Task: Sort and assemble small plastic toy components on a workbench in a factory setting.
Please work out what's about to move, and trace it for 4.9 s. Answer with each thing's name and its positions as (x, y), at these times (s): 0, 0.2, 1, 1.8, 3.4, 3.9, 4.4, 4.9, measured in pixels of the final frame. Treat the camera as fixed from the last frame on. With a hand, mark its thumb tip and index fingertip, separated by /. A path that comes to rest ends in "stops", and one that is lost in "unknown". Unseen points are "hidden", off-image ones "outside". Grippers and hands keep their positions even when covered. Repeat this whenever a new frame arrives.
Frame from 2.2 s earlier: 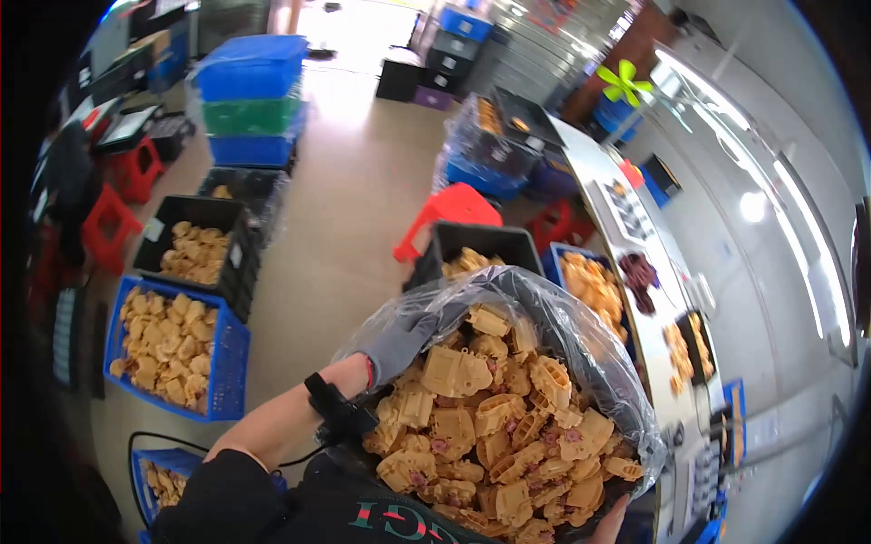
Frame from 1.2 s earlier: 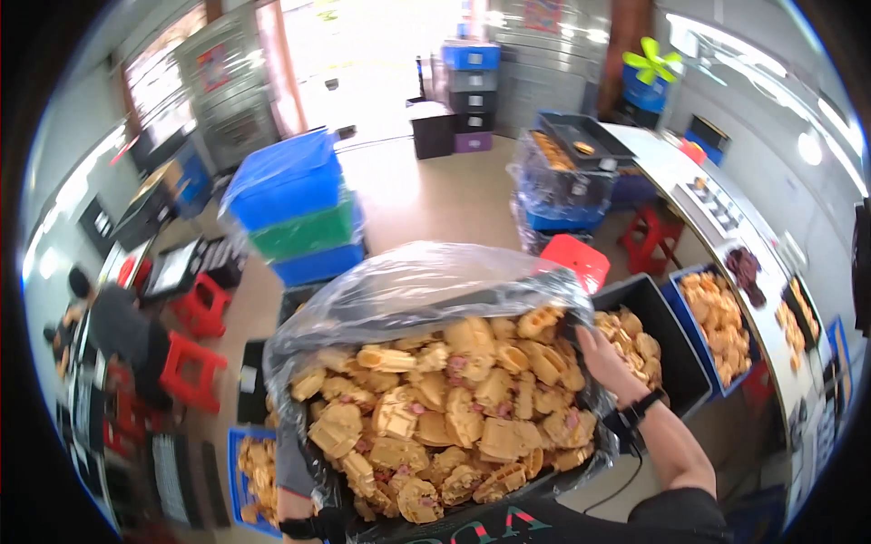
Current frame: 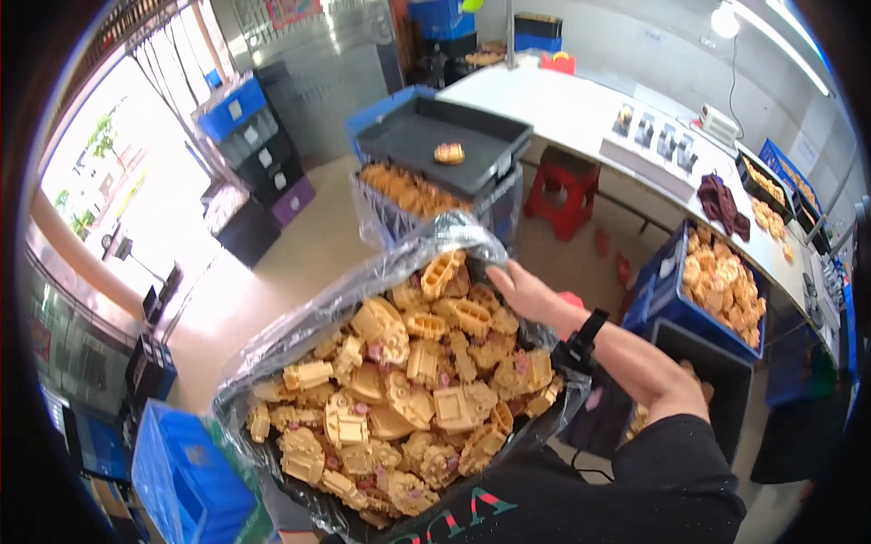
black plastic-lined crate of tan toy parts: (401, 388) (406, 376) (407, 359) (408, 363) (349, 337) (375, 325) (355, 324) (403, 301)
right hand: (491, 271)/(500, 267) (483, 254)/(489, 247) (489, 261)/(495, 245) (485, 258)/(487, 253) (579, 230)/(555, 203) (605, 232)/(592, 206) (611, 241)/(603, 213) (579, 385)/(598, 357)

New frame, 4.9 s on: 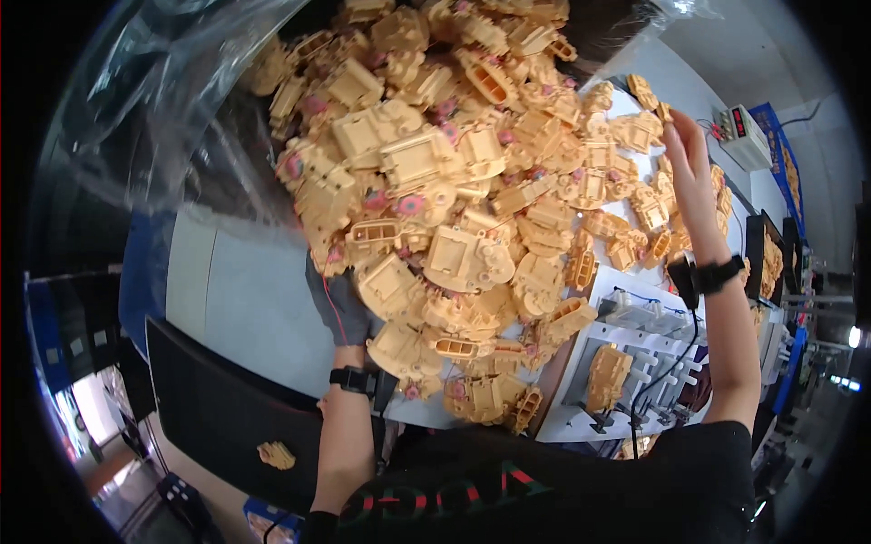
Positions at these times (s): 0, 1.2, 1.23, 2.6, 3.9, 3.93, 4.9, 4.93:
tan plastic toy gearbox: (745, 279) (745, 279) (745, 279) (745, 279) (722, 244) (718, 244) (646, 203) (641, 211)
left hand: (347, 269)/(323, 252) (278, 328)/(263, 302) (283, 333)/(267, 306) (461, 407)/(458, 385) (461, 416)/(458, 411) (467, 415)/(463, 409) stops
right hand: (669, 135)/(671, 117) (472, 389)/(445, 369) (471, 386)/(446, 368) (734, 343)/(739, 334) (720, 245)/(727, 241) (715, 246)/(723, 241) (673, 217)/(657, 192) (674, 206)/(660, 183)

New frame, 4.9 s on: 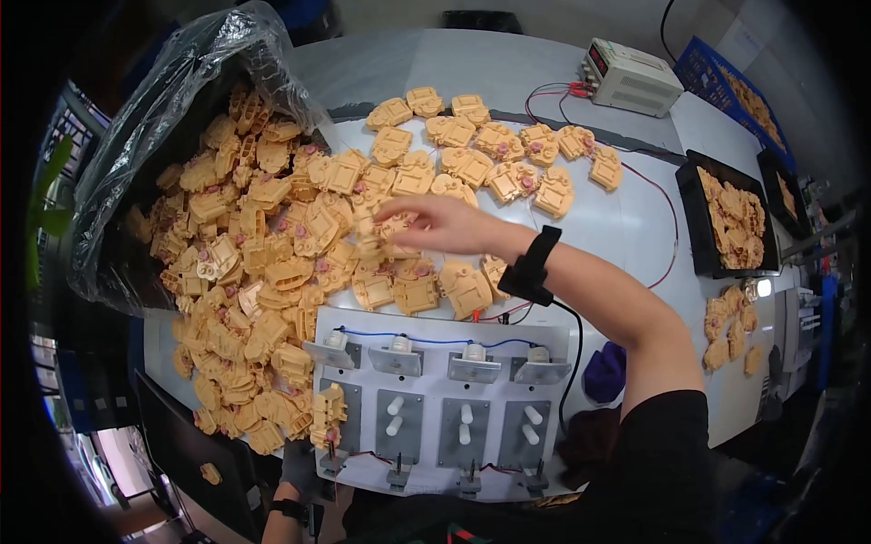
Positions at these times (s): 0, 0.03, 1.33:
right hand: (409, 231)/(397, 209) (414, 216)/(404, 196) (532, 149)/(541, 123)

